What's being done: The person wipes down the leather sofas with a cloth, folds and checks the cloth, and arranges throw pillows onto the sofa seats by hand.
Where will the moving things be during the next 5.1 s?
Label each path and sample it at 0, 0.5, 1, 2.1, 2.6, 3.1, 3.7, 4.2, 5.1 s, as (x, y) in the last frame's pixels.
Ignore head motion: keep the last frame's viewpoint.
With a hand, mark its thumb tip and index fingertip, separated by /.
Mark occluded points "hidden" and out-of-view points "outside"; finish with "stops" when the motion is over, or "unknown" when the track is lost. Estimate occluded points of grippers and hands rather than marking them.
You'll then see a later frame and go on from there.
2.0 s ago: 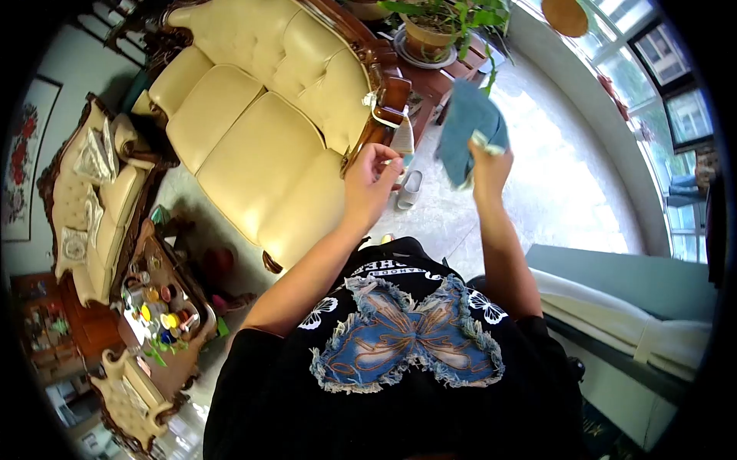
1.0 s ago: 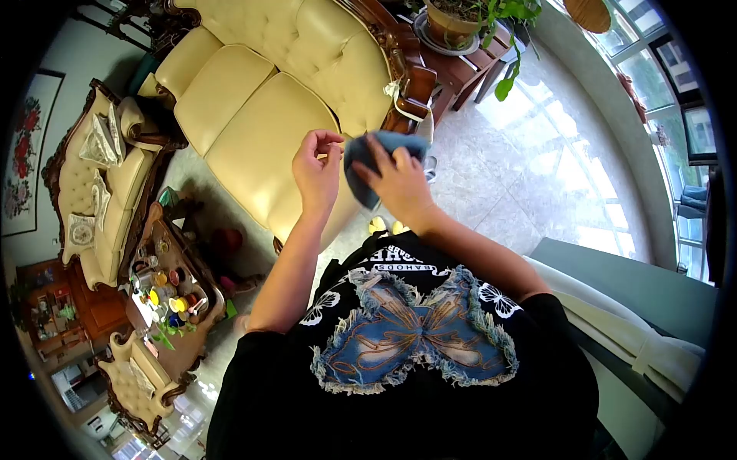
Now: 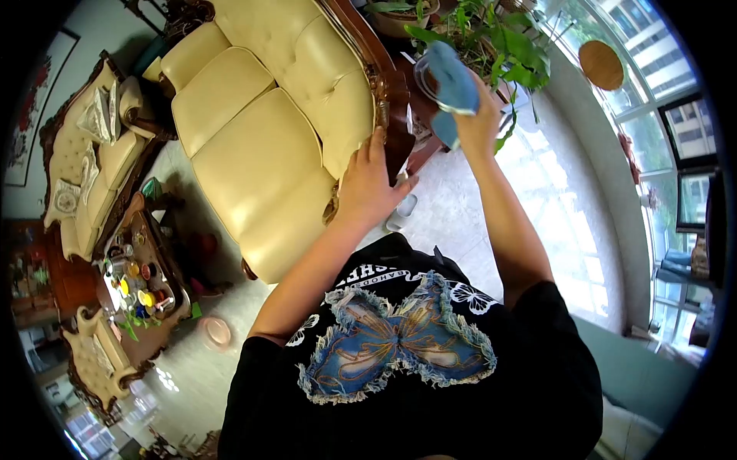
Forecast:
blue cleaning cloth: (449, 87) (383, 98) (344, 103) (368, 137) outside (361, 62) (451, 63) (381, 96) (397, 157)
left hand: (407, 177)/(371, 130) (367, 194)/(342, 146) (351, 193)/(327, 148) (361, 195)/(335, 152) (387, 204)/(361, 158) (401, 198)/(374, 153) (398, 193)/(374, 152) (393, 190)/(370, 147) (383, 188)/(366, 147)
right hand: (452, 101)/(466, 71) (411, 112)/(384, 92) (371, 108)/(337, 96) (391, 158)/(375, 125) outside (360, 69)/(357, 64) (446, 50)/(427, 44) (401, 107)/(378, 98) (405, 176)/(401, 142)

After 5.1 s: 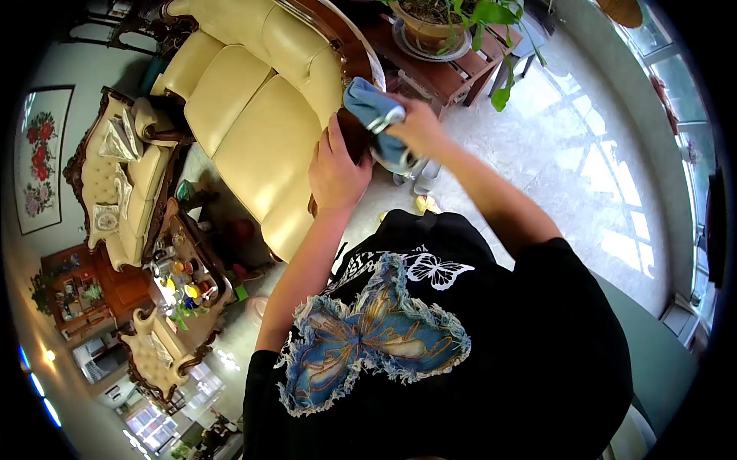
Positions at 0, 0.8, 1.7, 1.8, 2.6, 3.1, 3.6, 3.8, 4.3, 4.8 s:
blue cleaning cloth: (375, 117) (339, 147) (316, 203) (317, 208) (312, 222) (324, 207) (313, 212) (300, 220) (268, 237) (265, 241)
left hand: (364, 150)/(335, 114) (296, 149)/(308, 140) (331, 224)/(334, 218) (336, 238)/(339, 235) (343, 327)/(345, 322) (295, 355)/(297, 350) (273, 346)/(277, 343) (250, 343)/(253, 340) (230, 317)/(234, 315) (191, 258)/(194, 256)
right hand: (386, 134)/(378, 102) (350, 176)/(327, 148) (322, 228)/(309, 223) (318, 230)/(312, 224) (312, 225)/(300, 220) (321, 209)/(315, 197) (307, 209)/(314, 192) (292, 220)/(299, 208) (262, 237)/(266, 227) (263, 245)/(270, 238)

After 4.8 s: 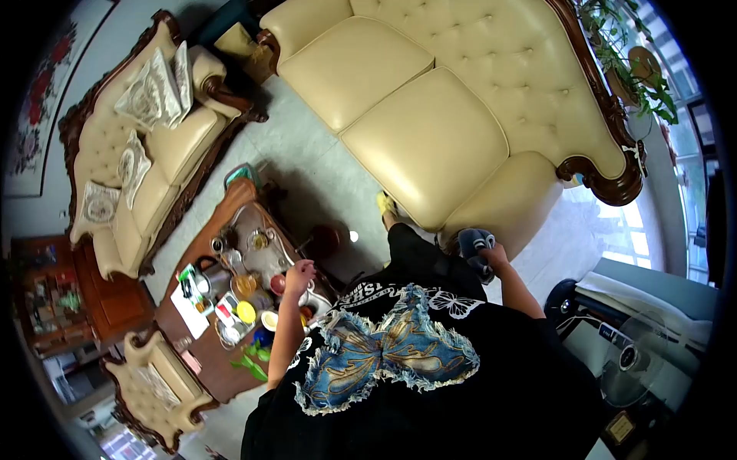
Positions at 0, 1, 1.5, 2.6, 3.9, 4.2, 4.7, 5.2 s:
blue cleaning cloth: (474, 247) (452, 148) (463, 101) (442, 76) (422, 54) (361, 86) (361, 28) (300, 54)
left hand: (311, 266)/(313, 264) (325, 128)/(321, 124) (335, 89)/(312, 84) (323, 79)/(306, 80) (322, 82)/(306, 83) (322, 83)/(304, 83) (323, 91)/(305, 88) (324, 90)/(306, 91)
right hand: (477, 252)/(478, 244) (453, 151)/(461, 141) (456, 101)/(467, 98) (441, 77)/(441, 72) (421, 58)/(426, 51) (362, 96)/(358, 87) (357, 31)/(357, 25) (289, 62)/(292, 62)

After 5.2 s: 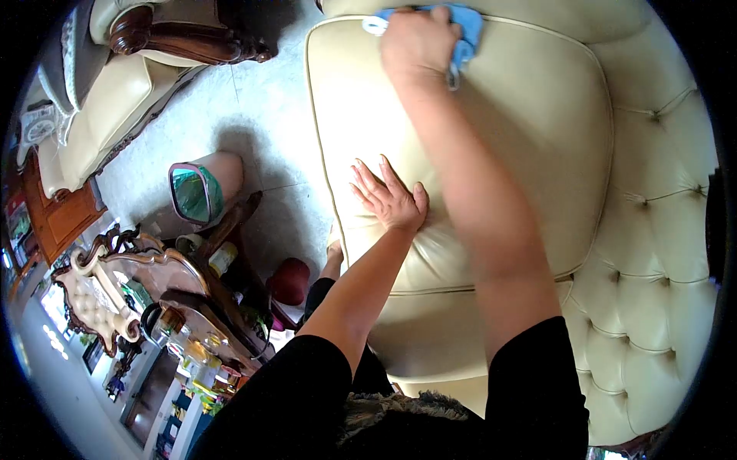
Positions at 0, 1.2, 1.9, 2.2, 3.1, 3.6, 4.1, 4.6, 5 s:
blue cleaning cloth: (443, 32) (307, 182) (321, 249) (264, 167) (488, 42) (330, 40) (336, 245) (337, 262) (319, 175)
left hand: (414, 181)/(376, 157) (408, 217)/(388, 186) (332, 273)/(327, 234) (310, 203)/(302, 191) (497, 61)/(498, 43) (349, 68)/(323, 45) (351, 260)/(342, 246) (357, 274)/(342, 263) (341, 194)/(325, 179)
right hand: (396, 31)/(404, 32) (290, 205)/(281, 180) (357, 297)/(340, 262) (511, 191)/(541, 178) (504, 181)/(532, 168) stops

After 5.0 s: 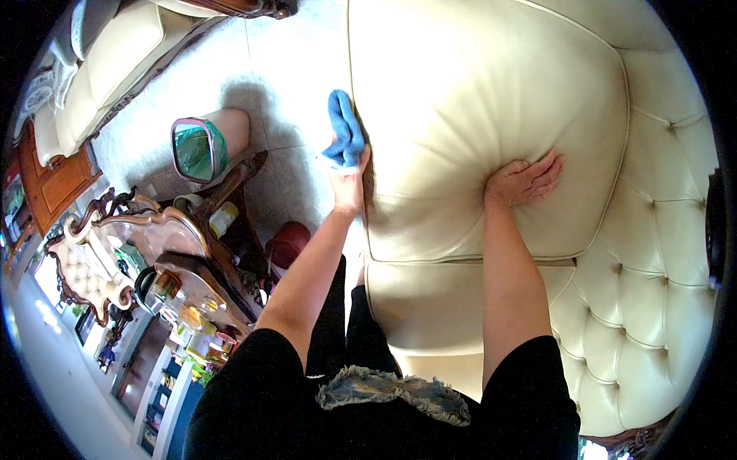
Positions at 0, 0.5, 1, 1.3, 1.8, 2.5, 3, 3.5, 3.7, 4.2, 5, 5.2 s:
blue cleaning cloth: (343, 131) (338, 29) (341, 126) (357, 226) (345, 73) (371, 179) (372, 206) (233, 263) (211, 307) (131, 383) (658, 62) hidden
left hand: (365, 152)/(348, 136) (359, 44)/(347, 40) (350, 141)/(352, 140) (363, 236)/(364, 235) (351, 89)/(361, 94) (378, 203)/(376, 193) (374, 223)/(373, 222) (226, 283)/(235, 260) (213, 334)/(216, 297) (127, 385)/(138, 359) unknown
right hand: (530, 160)/(556, 150) (531, 159)/(556, 149) (530, 158)/(556, 149) (530, 158)/(554, 148) (517, 155)/(550, 147) (519, 156)/(550, 149) (527, 158)/(552, 153) (445, 252)/(455, 232) (368, 323)/(373, 300) (201, 427)/(162, 415) (653, 50)/(649, 71) unknown

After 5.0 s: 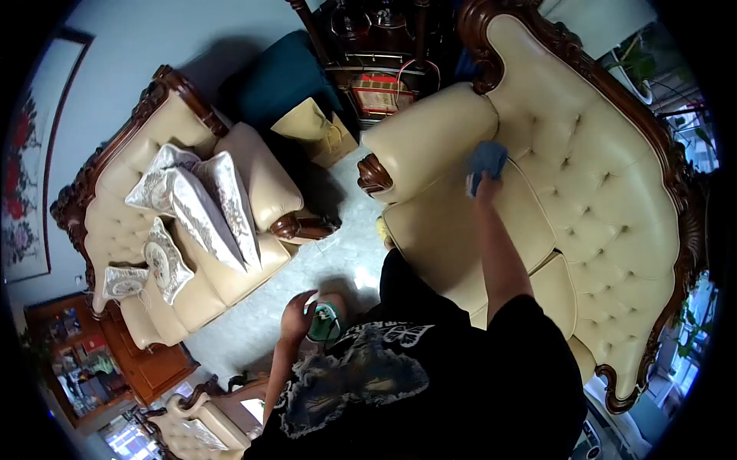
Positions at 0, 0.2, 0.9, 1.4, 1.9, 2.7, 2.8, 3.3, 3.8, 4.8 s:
blue cleaning cloth: (486, 166) (463, 123) (452, 93) (359, 146) hidden hidden hidden hidden hidden (415, 383)
white floral embroidered throw pillow: (205, 216) (205, 216) (205, 216) (205, 216) (204, 210) (212, 202) (212, 201) (208, 224) (160, 225) (465, 220)
left hand: (316, 303)/(316, 291) (297, 283)/(297, 272) (291, 268)/(291, 260) (284, 269)/(284, 261) (219, 220)/(212, 211) (197, 172)/(200, 176) (194, 176)/(198, 179) (151, 216)/(159, 226) (67, 274)/(72, 264) (482, 152)/(489, 170)
right hand: (479, 169)/(487, 170) (450, 135)/(455, 131) (439, 96)/(449, 87) (365, 164)/(361, 154) (452, 235)/(456, 231) (416, 286)/(423, 281) (417, 291)/(424, 286) (424, 301)/(430, 297) (443, 323)/(447, 319) (407, 388)/(410, 387)

